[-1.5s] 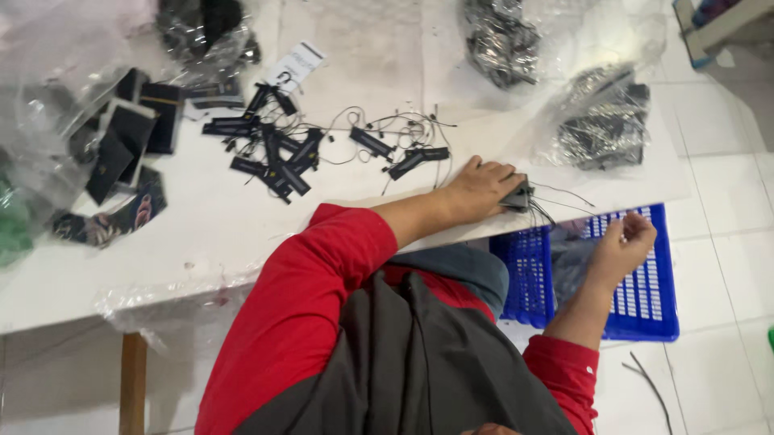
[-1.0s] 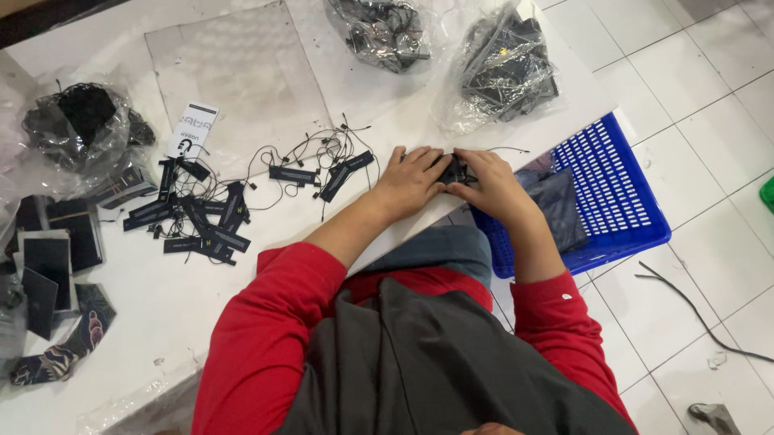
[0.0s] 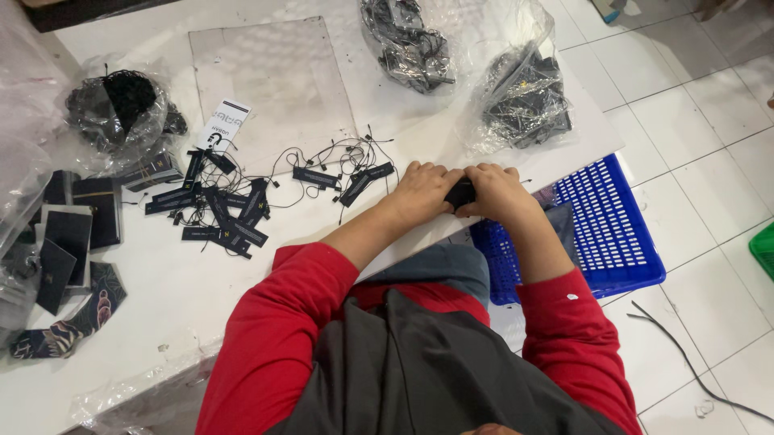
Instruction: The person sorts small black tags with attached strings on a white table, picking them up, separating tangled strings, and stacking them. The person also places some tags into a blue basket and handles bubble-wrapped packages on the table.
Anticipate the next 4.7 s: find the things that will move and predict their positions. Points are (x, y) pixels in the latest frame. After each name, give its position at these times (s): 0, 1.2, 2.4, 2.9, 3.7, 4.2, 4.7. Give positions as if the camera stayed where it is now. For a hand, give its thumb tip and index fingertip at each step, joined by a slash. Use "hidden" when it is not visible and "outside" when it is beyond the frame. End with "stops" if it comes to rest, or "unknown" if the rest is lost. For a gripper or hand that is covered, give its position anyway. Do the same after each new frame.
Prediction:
stack of black tags with strings: (461, 192) (451, 192) (468, 195) (474, 197) (472, 194) (453, 211) (444, 240)
left hand: (452, 209)/(462, 174) (439, 203)/(439, 183) (446, 197)/(459, 180) (463, 205)/(482, 176) (451, 194)/(471, 178) (443, 215)/(433, 212) (439, 241)/(436, 243)
right hand: (462, 218)/(468, 181) (447, 208)/(457, 175) (457, 207)/(484, 163) (458, 204)/(481, 167) (462, 203)/(481, 174) (481, 228)/(474, 199) (523, 200)/(513, 194)

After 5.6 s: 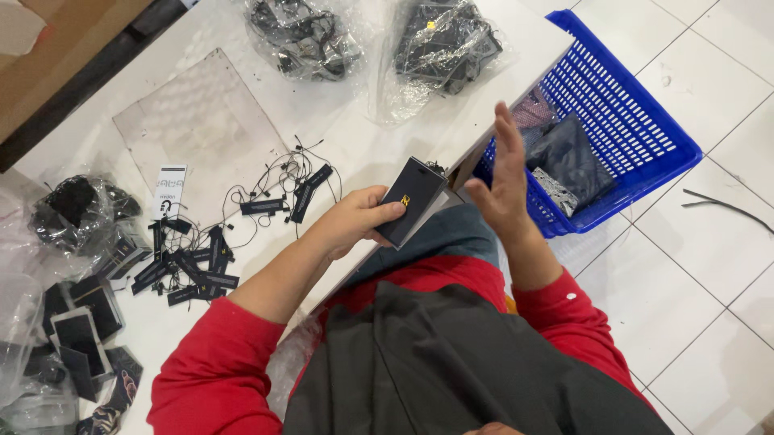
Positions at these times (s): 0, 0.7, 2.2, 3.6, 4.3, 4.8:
stack of black tags with strings: (409, 202) (449, 219) (474, 274) (446, 211) (444, 192) (419, 174)
left hand: (401, 206)/(407, 207) (417, 225)/(420, 222) (437, 217)/(453, 212) (431, 214)/(434, 224) (432, 207)/(432, 211) (335, 256)/(334, 242)
right hand: (480, 181)/(504, 132) (446, 205)/(429, 206) (477, 270)/(471, 291) (494, 219)/(459, 235) (460, 181)/(420, 171) (415, 163)/(400, 162)

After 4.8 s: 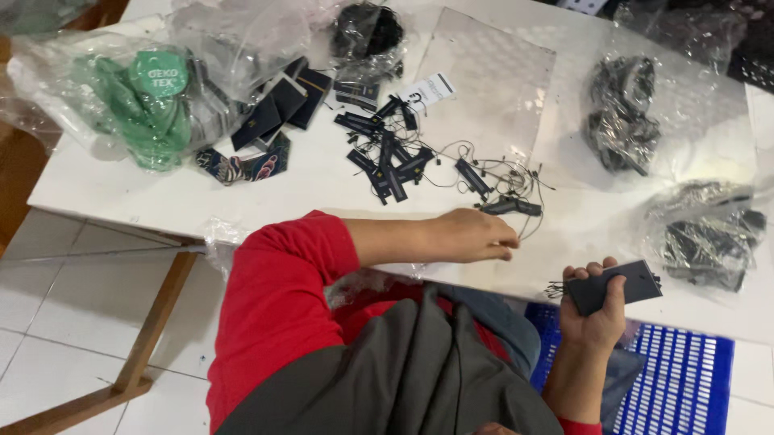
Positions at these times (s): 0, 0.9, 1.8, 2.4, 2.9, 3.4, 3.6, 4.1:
smaller clear plastic bag of tags: (623, 111) (623, 111) (655, 109) (617, 92) (570, 86) (611, 112) (620, 108) hidden
left hand: (509, 260)/(512, 248) (391, 117)/(398, 78) (623, 128)/(639, 126) (675, 87)/(683, 84) (547, 20)/(552, 18) (607, 77)/(610, 69) (680, 24)/outside unknown
right hand: (624, 278)/(610, 262) (614, 277)/(605, 258) (594, 271)/(592, 254) stops

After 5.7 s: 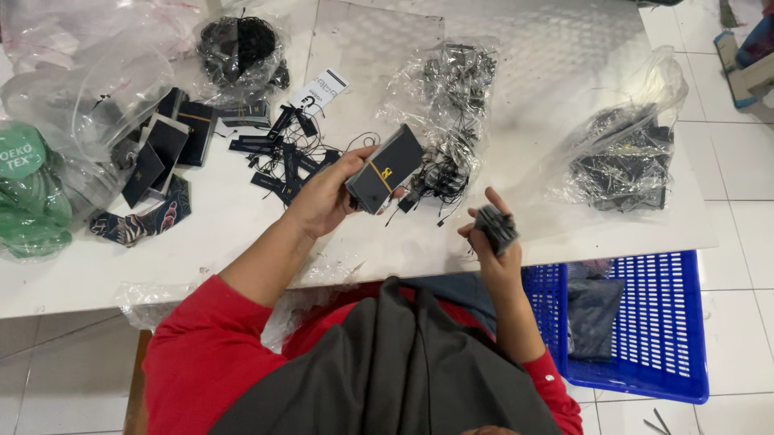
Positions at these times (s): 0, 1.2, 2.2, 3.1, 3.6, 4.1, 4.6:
stack of black tags with strings: (496, 228) (683, 5) (721, 92) (619, 416) (602, 398) (596, 391) (586, 382)
smaller clear plastic bag of tags: (447, 115) (487, 69) (556, 89) stops
larger clear plastic bag of tags: (620, 160) (620, 160) (620, 160) hidden hidden hidden (578, 202)
left hand: (359, 159)/(385, 150) (515, 26)/(533, 17) (536, 165)/(586, 108) unknown
right hand: (474, 230)/(487, 201) outside (724, 71)/(705, 63) (625, 406)/(615, 390) (609, 389)/(597, 372) (603, 383)/(592, 368) (589, 374)/(580, 359)

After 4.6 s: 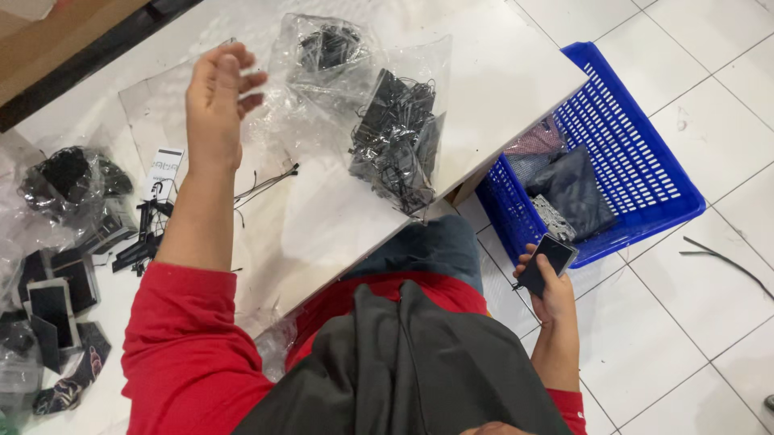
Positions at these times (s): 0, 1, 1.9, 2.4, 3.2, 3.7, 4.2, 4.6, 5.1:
stack of black tags with strings: (545, 265) (489, 193) (487, 189) stops
larger clear plastic bag of tags: (397, 139) (407, 131) (418, 136) (403, 140) (407, 133) (403, 139) stops
left hand: (229, 68)/(242, 62) (316, 180)/(340, 176) (404, 174)/(408, 125) (404, 171)/(407, 154) (333, 133)/(335, 104) (324, 216)/(331, 180) (348, 210)/(348, 173) (349, 228)/(357, 194) (333, 212)/(345, 197)
right hand: (542, 257)/(531, 248) (485, 184)/(471, 174) (482, 180)/(469, 171) (476, 178)/(462, 169) (481, 176)/(467, 168) stops

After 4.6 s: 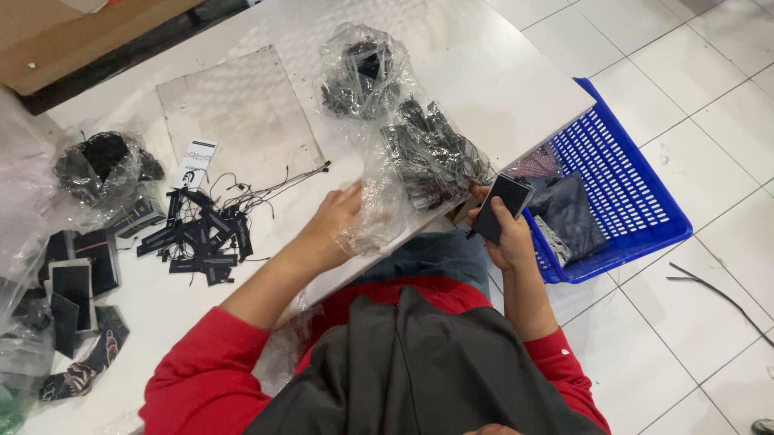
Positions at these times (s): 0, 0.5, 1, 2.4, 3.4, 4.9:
stack of black tags with strings: (501, 209) (498, 208) (499, 211) (492, 213) (492, 225) (480, 264)
left hand: (367, 239)/(377, 207) (352, 223)/(364, 209) (339, 157)/(344, 147) (425, 188)/(433, 179) (312, 220)/(325, 205) (354, 197)/(373, 170)
right hand: (497, 199)/(482, 191) (495, 201)/(482, 192) (496, 203)/(483, 195) (490, 204)/(477, 196) (485, 218)/(472, 209) (448, 256)/(439, 248)

